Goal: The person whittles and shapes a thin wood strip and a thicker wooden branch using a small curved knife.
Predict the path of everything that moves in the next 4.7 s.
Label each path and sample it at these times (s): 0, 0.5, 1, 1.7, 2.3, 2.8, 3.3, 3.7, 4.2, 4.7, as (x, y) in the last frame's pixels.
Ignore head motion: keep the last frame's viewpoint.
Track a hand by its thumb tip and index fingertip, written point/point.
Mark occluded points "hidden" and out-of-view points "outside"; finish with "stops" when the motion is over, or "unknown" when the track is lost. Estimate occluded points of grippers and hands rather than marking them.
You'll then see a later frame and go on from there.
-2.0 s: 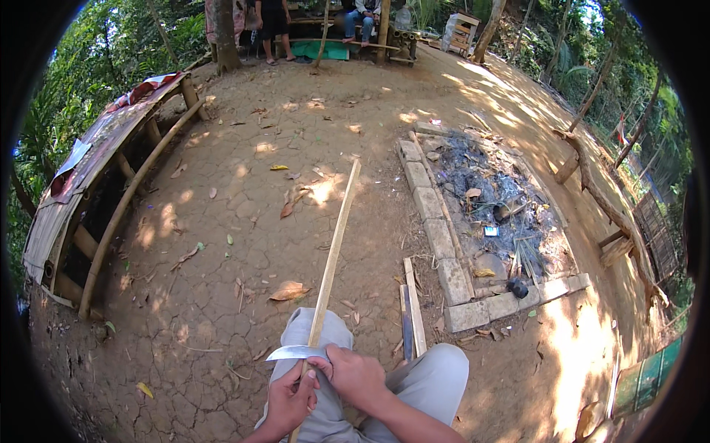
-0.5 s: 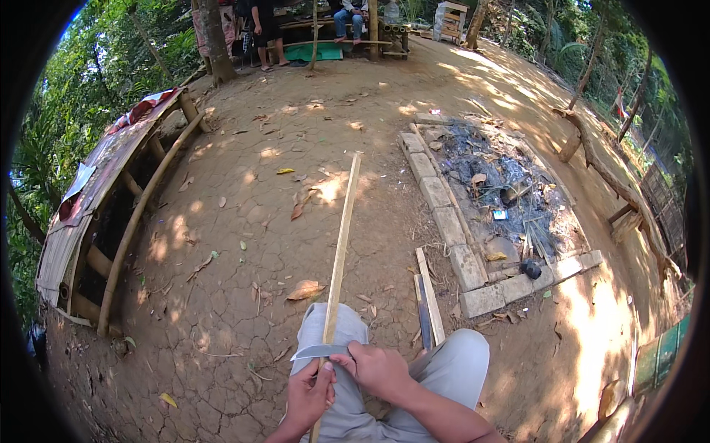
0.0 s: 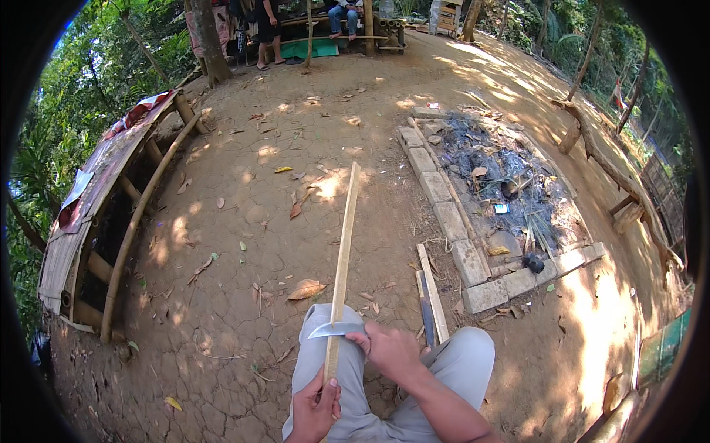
long bamboo strip with one dark side: (339, 295) (344, 319) (351, 327) (355, 307) (331, 310) (330, 319) (342, 315) (325, 290) (323, 273) (352, 316)
small curved knife: (346, 329) (359, 299) (372, 252) (381, 226) (366, 217) (359, 216) (363, 212) (375, 218) (326, 322) (352, 267)
left hand: (331, 380)/(332, 370) (333, 399)/(331, 378) (330, 414)/(333, 405) (317, 404)/(321, 409) (304, 409)/(309, 416) (308, 413)/(316, 418) (317, 419)/(322, 423) (311, 383)/(318, 385) (319, 330)/(330, 331) (334, 380)/(344, 373)
right hand: (349, 338)/(374, 338) (360, 308)/(383, 314) (376, 259)/(394, 270) (388, 231)/(397, 251) (372, 221)/(385, 238) (365, 221)/(374, 246) (377, 215)/(389, 236) (380, 220)/(389, 244) (329, 328)/(352, 330) (359, 272)/(370, 290)

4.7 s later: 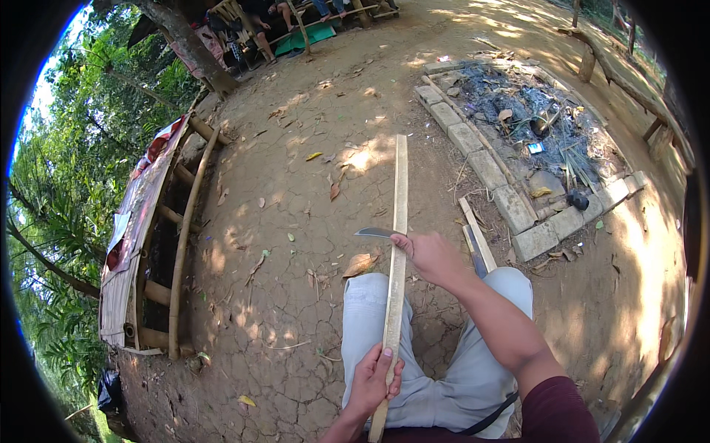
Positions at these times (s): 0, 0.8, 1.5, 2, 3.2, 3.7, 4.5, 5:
long bamboo strip with one dark side: (396, 282) (355, 263) (378, 276) (379, 283) (395, 304) (372, 269) (380, 239) (372, 270)
small curved knife: (388, 234) (376, 287) (389, 246) (396, 225) (415, 180) (410, 185) (394, 242) (381, 227)
left hand: (387, 349)/(397, 340) (364, 317)/(379, 312) (381, 344)/(397, 337) (374, 366)/(390, 359) (377, 383)/(386, 384) (366, 317)/(382, 311) (371, 291)/(386, 297) (361, 332)/(376, 341)
right hand: (395, 237)/(412, 253) (378, 296)/(403, 289) (392, 255)/(416, 257) (402, 229)/(424, 238) (423, 182)/(441, 200) (411, 184)/(430, 208) (395, 254)/(418, 258) (388, 234)/(407, 246)

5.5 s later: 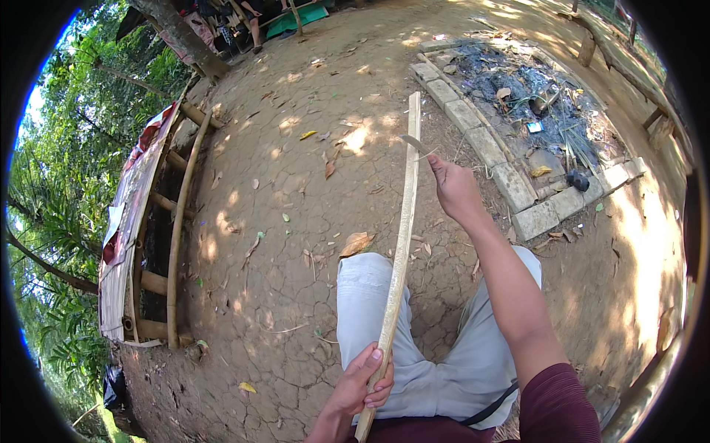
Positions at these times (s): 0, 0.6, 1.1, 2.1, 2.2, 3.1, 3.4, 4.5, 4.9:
long bamboo strip with one dark side: (401, 260) (380, 245) (406, 275) (269, 202) (265, 208) (349, 293) (364, 233) (439, 232) (406, 181)
small curved knife: (423, 150) (401, 198) (442, 122) (390, 230) (394, 227) (415, 191) (426, 182) (481, 181) (430, 223)
left hand: (375, 347)/(389, 358) (366, 333)/(382, 343) (370, 365)/(384, 375) (314, 219)/(321, 214) (317, 224)/(325, 214) (336, 317)/(334, 333) (362, 256)/(376, 272) (417, 297)/(435, 311) (394, 224)/(409, 233)
right hand: (430, 157)/(437, 182) (411, 198)/(429, 212) (446, 129)/(450, 158) (397, 261)/(397, 245) (402, 256)/(402, 241) (426, 202)/(417, 178) (423, 198)/(427, 186) (456, 197)/(454, 211) (431, 229)/(441, 244)

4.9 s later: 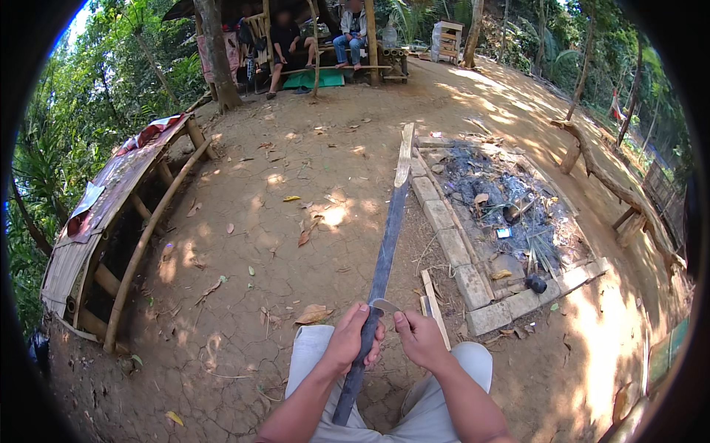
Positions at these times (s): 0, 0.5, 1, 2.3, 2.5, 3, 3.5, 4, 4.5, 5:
long bamboo strip with one dark side: (382, 271) (368, 288) (377, 312) (372, 332) (368, 335) (365, 332) (371, 331) (315, 327) (341, 317) (338, 304)
small curved knife: (394, 310) (380, 322) (398, 283) (400, 259) (398, 257) (398, 250) (400, 251) (435, 243) (403, 269) (337, 325)
left hand: (364, 305)/(374, 316) (358, 317)/(368, 326) (360, 343)/(375, 357) (344, 381)/(361, 396) (338, 383)/(355, 399) (339, 378)/(356, 394) (344, 384)/(361, 399) (294, 385)/(313, 398) (325, 347)/(341, 360) (325, 335)/(335, 346)
right hand: (394, 316)/(400, 329) (379, 329)/(398, 332) (399, 292)/(412, 305) (408, 269)/(418, 285) (407, 265)/(420, 280) (402, 258)/(408, 276) (406, 258)/(417, 269) (431, 242)/(434, 260) (398, 267)/(402, 286) (339, 333)/(357, 330)

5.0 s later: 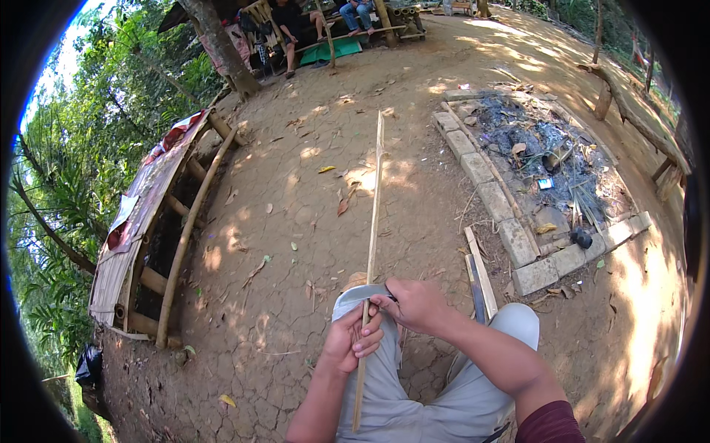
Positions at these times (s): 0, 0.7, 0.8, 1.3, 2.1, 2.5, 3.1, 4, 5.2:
long bamboo strip with one dark side: (371, 269) (369, 267) (370, 267) (371, 267) (369, 278) (376, 283) (389, 303) (392, 294) (386, 299)
small curved knife: (372, 291) (373, 288) (375, 283) (376, 282) (379, 267) (389, 241) (411, 218) (414, 220) (420, 215)
left hand: (360, 303)/(370, 314) (364, 308)/(371, 322) (363, 306)/(371, 322) (363, 305)/(373, 321) (363, 305)/(375, 322) (368, 308)/(376, 327) (380, 340)/(382, 354) (380, 336)/(386, 354) (373, 339)/(384, 358)
right hand: (373, 300)/(393, 295) (375, 296)/(396, 294) (378, 289)/(400, 289) (377, 290)/(400, 288) (380, 272)/(404, 273) (388, 253)/(413, 256) (412, 228)/(430, 239) (423, 226)/(435, 247) (423, 224)/(435, 242)

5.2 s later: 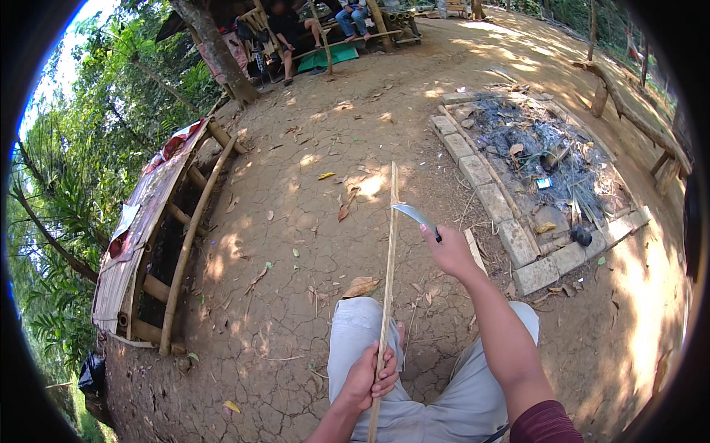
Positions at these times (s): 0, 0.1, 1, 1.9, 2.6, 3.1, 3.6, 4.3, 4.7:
long bamboo strip with one dark side: (387, 301) (386, 301) (398, 292) (395, 288) (395, 267) (366, 239) (362, 240) (372, 242) (395, 250)
small curved knife: (419, 218) (417, 222) (427, 274) (430, 271) (412, 237) (380, 301) (375, 306) (384, 271) (406, 235)
left hand: (376, 341)/(387, 359) (376, 338)/(387, 358) (383, 333)/(409, 346) (387, 337)/(406, 347) (382, 334)/(397, 346) (361, 290)/(379, 304) (355, 291)/(375, 302) (362, 299)/(378, 314) (375, 314)/(387, 332)
right hand: (423, 227)/(435, 245) (418, 231)/(432, 249) (402, 244)/(408, 255) (405, 244)/(412, 250) (405, 243)/(414, 261) (375, 309)/(405, 315) (369, 317)/(402, 319) (380, 279)/(409, 288) (405, 242)/(426, 262)

